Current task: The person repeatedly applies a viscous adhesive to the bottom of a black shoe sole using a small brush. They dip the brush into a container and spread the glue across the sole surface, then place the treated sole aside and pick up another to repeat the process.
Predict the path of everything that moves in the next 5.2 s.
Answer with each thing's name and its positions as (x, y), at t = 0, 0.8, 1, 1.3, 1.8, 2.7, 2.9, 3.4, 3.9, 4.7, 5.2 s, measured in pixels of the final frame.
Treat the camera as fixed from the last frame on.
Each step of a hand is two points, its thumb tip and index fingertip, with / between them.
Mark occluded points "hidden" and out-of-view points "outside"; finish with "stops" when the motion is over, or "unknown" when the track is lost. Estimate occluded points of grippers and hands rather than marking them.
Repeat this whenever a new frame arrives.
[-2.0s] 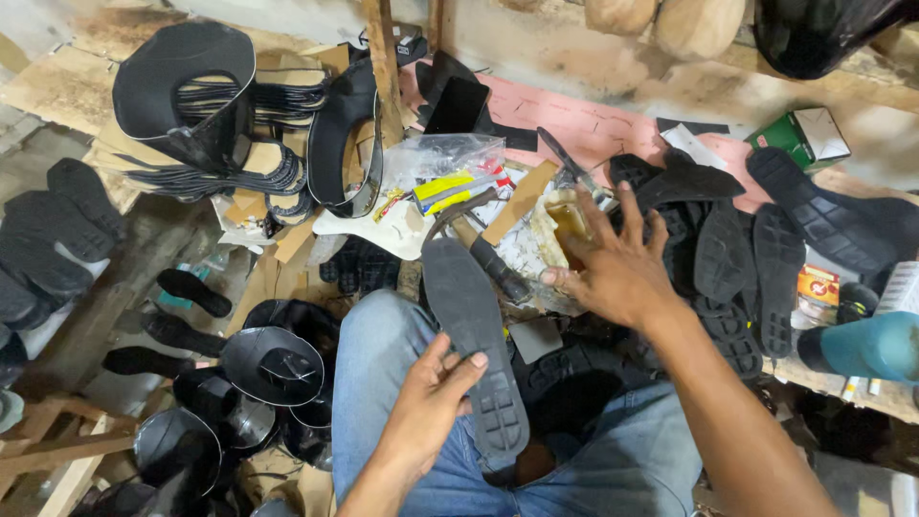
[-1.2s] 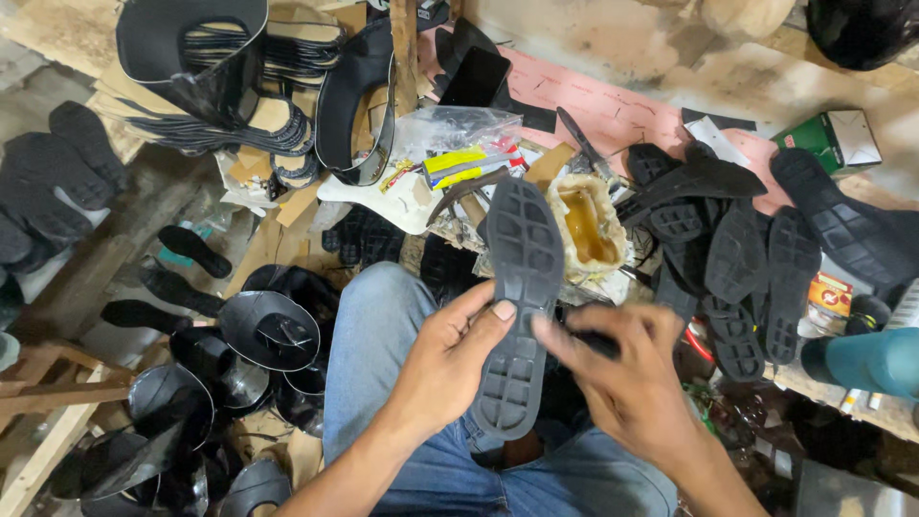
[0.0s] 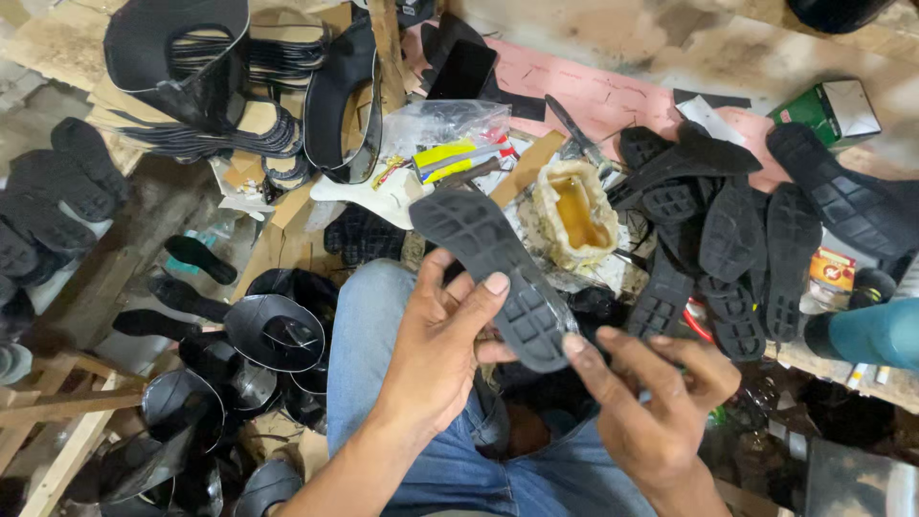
black rubber shoe sole: (495, 277) (572, 274) (513, 312) (504, 332) (473, 339) (503, 362) (502, 363) (486, 342) (486, 329) (512, 332) (508, 317)
small glue brush: (577, 330) hidden hidden hidden (598, 199) (589, 277) (588, 278) (594, 237) (599, 207) (559, 284) (547, 278)
left hand: (499, 282)/(482, 242) (504, 307)/(458, 225) (527, 308)/(490, 237) (513, 330)/(495, 266) (478, 362)/(473, 277) (501, 382)/(512, 282) (502, 385)/(516, 282) (489, 329)/(487, 283) (489, 355)/(494, 280) (518, 351)/(523, 282) (512, 351)/(508, 269)
right hand: (599, 360)/(572, 348) (615, 341)/(668, 298) (544, 369)/(621, 278) (543, 356)/(581, 264) (591, 222)/(590, 203) (588, 337)/(557, 315) (586, 316)/(560, 303) (587, 301)/(550, 262) (594, 223)/(594, 214) (574, 320)/(542, 315) (580, 318)/(536, 299)

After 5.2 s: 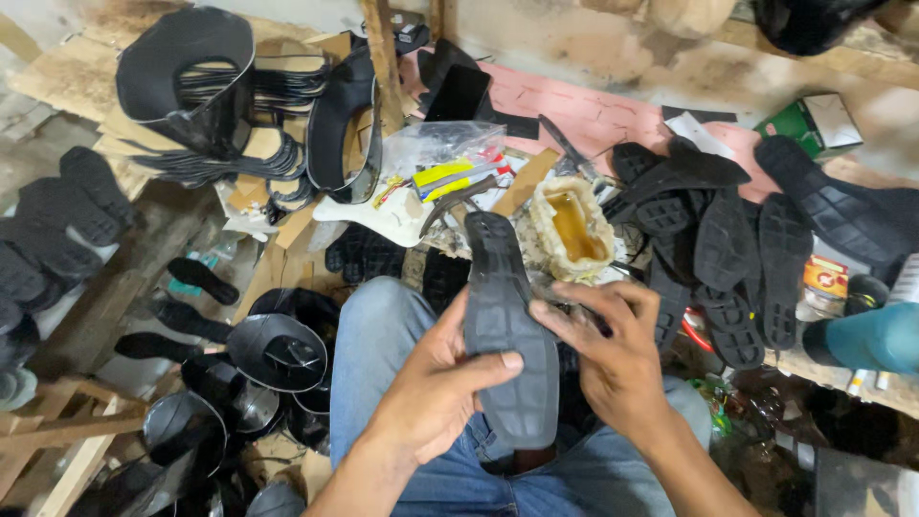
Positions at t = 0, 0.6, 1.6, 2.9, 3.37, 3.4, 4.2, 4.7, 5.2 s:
black rubber shoe sole: (508, 330) (468, 291) (484, 221) (487, 314) (491, 332) (488, 337) (485, 331) (525, 361) (500, 353)
small glue brush: (546, 292) (548, 324) hidden (550, 330) (548, 295) (544, 316) (597, 218) (570, 257) (543, 295)
left hand: (514, 364)/(508, 283) (497, 333)/(474, 267) (468, 315)/(433, 240) (480, 291)/(472, 253) (494, 317)/(487, 280) (492, 316)/(486, 279) (490, 345)/(475, 276) (527, 374)/(530, 279) (449, 273)/(506, 275)
right hand: (580, 330)/(536, 312) (566, 352)/(547, 350) (591, 304)/(594, 255) (560, 363)/(567, 320) (563, 348)/(529, 320) (565, 353)/(523, 330) (596, 244)/(592, 238) (608, 321)/(530, 284) (577, 377)/(534, 319)

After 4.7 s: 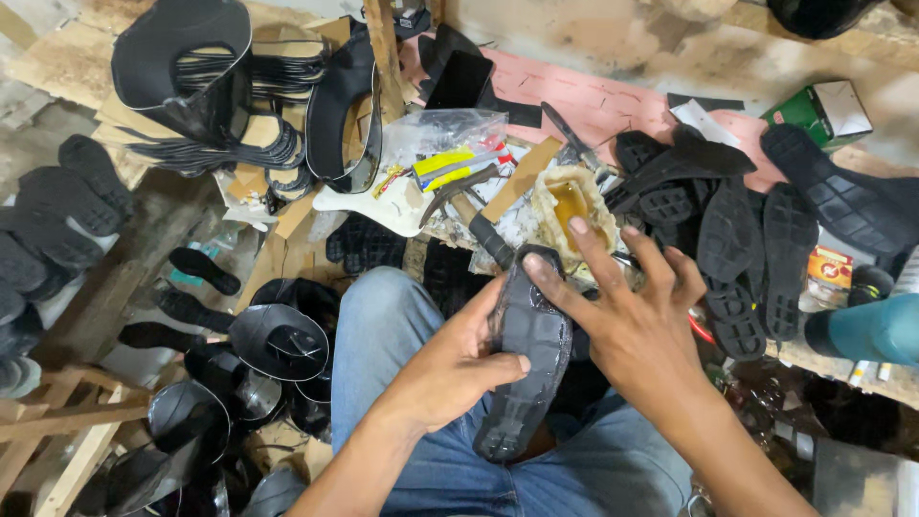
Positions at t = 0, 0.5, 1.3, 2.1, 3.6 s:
black rubber shoe sole: (526, 352) (500, 343) (504, 306) (542, 288) (462, 308)
small glue brush: (572, 247) (544, 286) hidden hidden hidden
left hand: (527, 364)/(531, 269) (449, 263)/(507, 265) (431, 258)/(506, 229) (441, 257)/(528, 242) (380, 259)/(449, 218)
right hand: (609, 312)/(531, 274) (577, 367)/(535, 309) (601, 327)/(544, 276) (615, 347)/(538, 354) (529, 410)/(458, 428)

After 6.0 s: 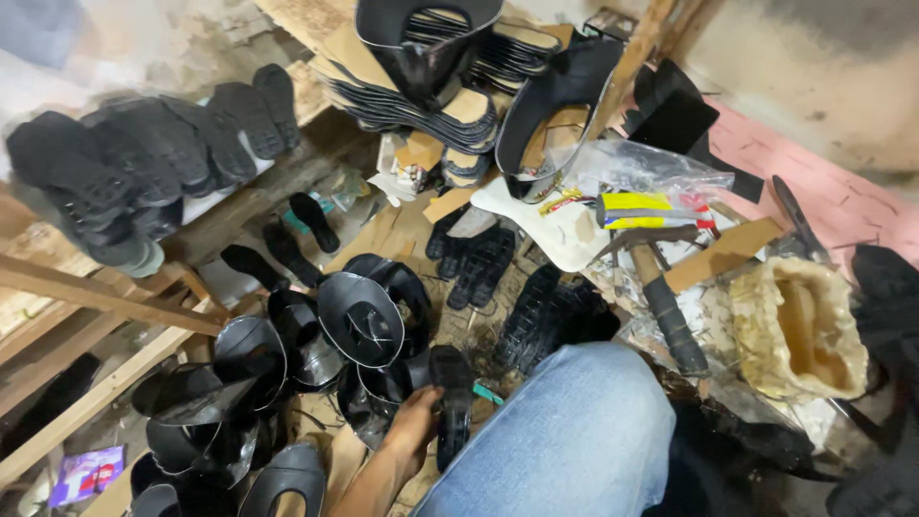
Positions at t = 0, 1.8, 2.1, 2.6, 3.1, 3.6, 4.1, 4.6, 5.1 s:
black rubber shoe sole: hidden hidden hidden (568, 507) (611, 463) (697, 502) outside (705, 503) (675, 480)
small glue brush: hidden hidden hidden (830, 361) (834, 326) (804, 373) (760, 440) outside outside
left hand: (442, 385)/(445, 379) (467, 350)/(476, 326) outside/(793, 499) (567, 486)/(589, 431) (579, 448)/(606, 410) (647, 504)/(675, 403) (666, 487)/(697, 431) (673, 471)/(706, 422) (643, 435)/(657, 383)

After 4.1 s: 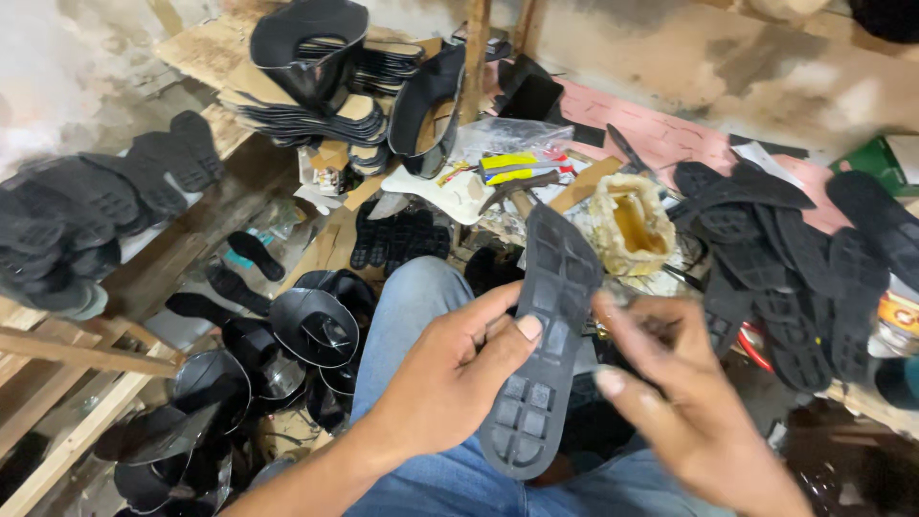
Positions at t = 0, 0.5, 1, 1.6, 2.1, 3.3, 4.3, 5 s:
black rubber shoe sole: (543, 342) (543, 318) (531, 319) (429, 264) (578, 404) (503, 342) (535, 374) (506, 376)
small glue brush: (603, 294) (589, 391) (583, 357) (566, 355) hidden (657, 204) (607, 334) hidden
left hand: (533, 330)/(556, 296) (533, 315)/(557, 285) (516, 304)/(528, 274) (464, 298)/(430, 267) (535, 415)/(556, 363) (498, 383)/(495, 304) (519, 429)/(548, 310) (505, 369)/(491, 315)
right hand: (611, 384)/(605, 309) (585, 425)/(580, 391) (598, 386)/(564, 368) (570, 398)/(543, 357) (649, 355)/(758, 297) (653, 230)/(657, 222) (639, 365)/(594, 344) (627, 308)/(616, 265)

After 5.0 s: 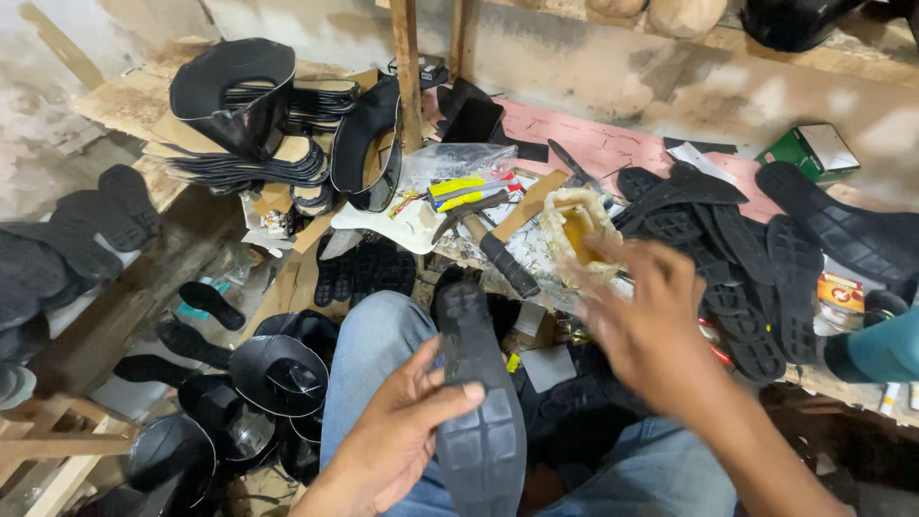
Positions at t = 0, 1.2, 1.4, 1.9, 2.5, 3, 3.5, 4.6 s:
black rubber shoe sole: (478, 402) (517, 398) (508, 390) (500, 393) (491, 374) (441, 330) (417, 281) (494, 390)
small glue brush: hidden (558, 300) (559, 362) (537, 318) (536, 317) (544, 379) (533, 325) (548, 313)
left hand: (475, 397)/(457, 341) (513, 453)/(527, 384) (505, 425)/(517, 361) (511, 443)/(497, 328) (508, 428)/(489, 317) (474, 364)/(435, 295) (450, 350)/(418, 266) (488, 347)/(494, 311)
right hand: (586, 319)/(570, 278) (578, 360)/(547, 335) (571, 384)/(544, 388) (592, 367)/(551, 361) (588, 379)/(533, 354) (551, 427)/(516, 423) (553, 368)/(538, 331) (545, 409)/(573, 316)

